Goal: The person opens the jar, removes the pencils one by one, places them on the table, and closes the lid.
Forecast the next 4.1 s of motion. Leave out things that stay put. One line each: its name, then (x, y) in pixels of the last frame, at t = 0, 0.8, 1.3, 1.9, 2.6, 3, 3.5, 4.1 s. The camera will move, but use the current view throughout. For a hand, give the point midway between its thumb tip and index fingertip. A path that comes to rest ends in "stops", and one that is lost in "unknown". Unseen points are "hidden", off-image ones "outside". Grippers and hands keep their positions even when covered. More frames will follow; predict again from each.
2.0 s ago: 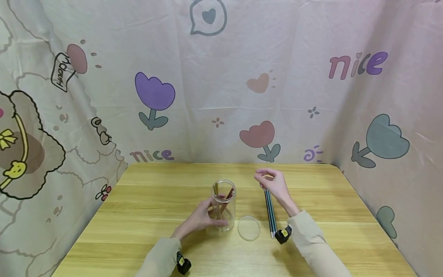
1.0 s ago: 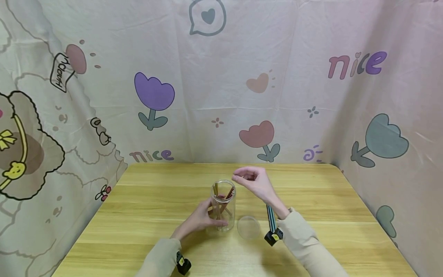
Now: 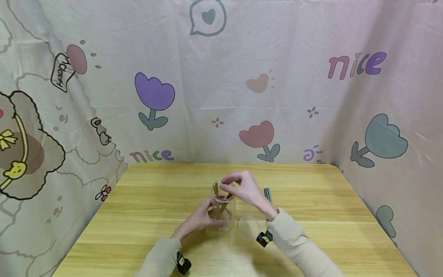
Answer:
yellow pencil: (219, 203) (219, 203) (219, 204) (219, 201) (225, 193) (232, 187) (247, 175) (258, 172)
right hand: (215, 187) (211, 188) (211, 189) (216, 184) (231, 175) (243, 168) (259, 160) (275, 151)

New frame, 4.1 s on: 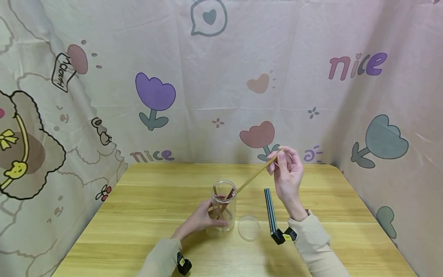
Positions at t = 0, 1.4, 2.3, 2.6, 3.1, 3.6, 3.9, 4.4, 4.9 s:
yellow pencil: (258, 172) (275, 186) (280, 199) (281, 203) (280, 206) (279, 209) (278, 209) stops
right hand: (276, 152) (272, 159) (275, 174) (274, 178) (273, 183) (273, 187) (272, 189) (270, 191) (269, 193)

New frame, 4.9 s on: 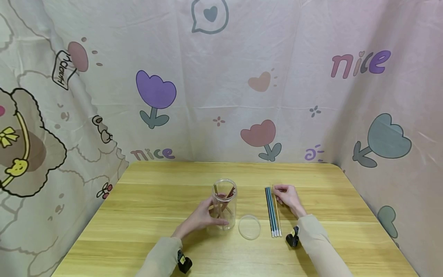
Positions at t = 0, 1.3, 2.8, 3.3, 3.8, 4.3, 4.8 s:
right hand: (270, 192) (269, 194) (269, 190) (265, 183) (261, 177) (254, 175) (242, 175)

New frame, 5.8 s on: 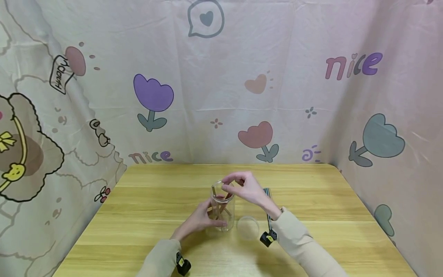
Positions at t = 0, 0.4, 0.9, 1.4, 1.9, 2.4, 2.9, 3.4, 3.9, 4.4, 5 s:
yellow pencil: (217, 205) (217, 205) (217, 205) (217, 205) (218, 205) (219, 203) (221, 199) (224, 191) (230, 184) (243, 174) (256, 170)
right hand: (218, 187) (213, 190) (210, 191) (208, 192) (210, 192) (214, 187) (222, 181) (235, 172) (245, 164) (261, 158) (271, 153)

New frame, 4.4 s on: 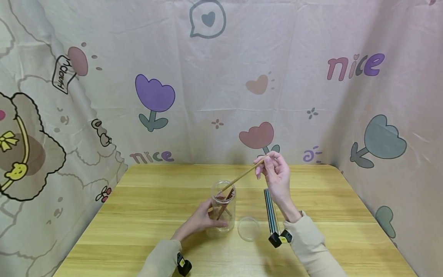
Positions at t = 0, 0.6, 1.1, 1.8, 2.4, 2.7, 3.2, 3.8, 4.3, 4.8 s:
yellow pencil: (244, 175) (257, 171) (271, 170) (285, 175) (286, 182) (285, 186) (285, 191) (283, 195) (282, 199) (282, 204)
right hand: (262, 159) (272, 154) (281, 152) (289, 154) (289, 158) (283, 162) (280, 167) (276, 172) (275, 177) (274, 182)

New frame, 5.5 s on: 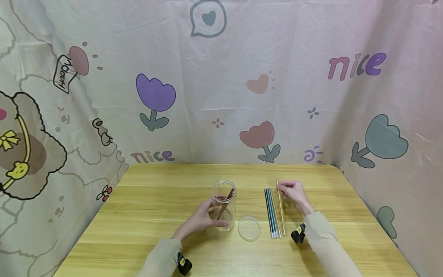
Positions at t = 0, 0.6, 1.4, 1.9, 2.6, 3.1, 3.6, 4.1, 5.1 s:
right hand: (274, 187) (273, 189) (272, 193) (272, 195) stops

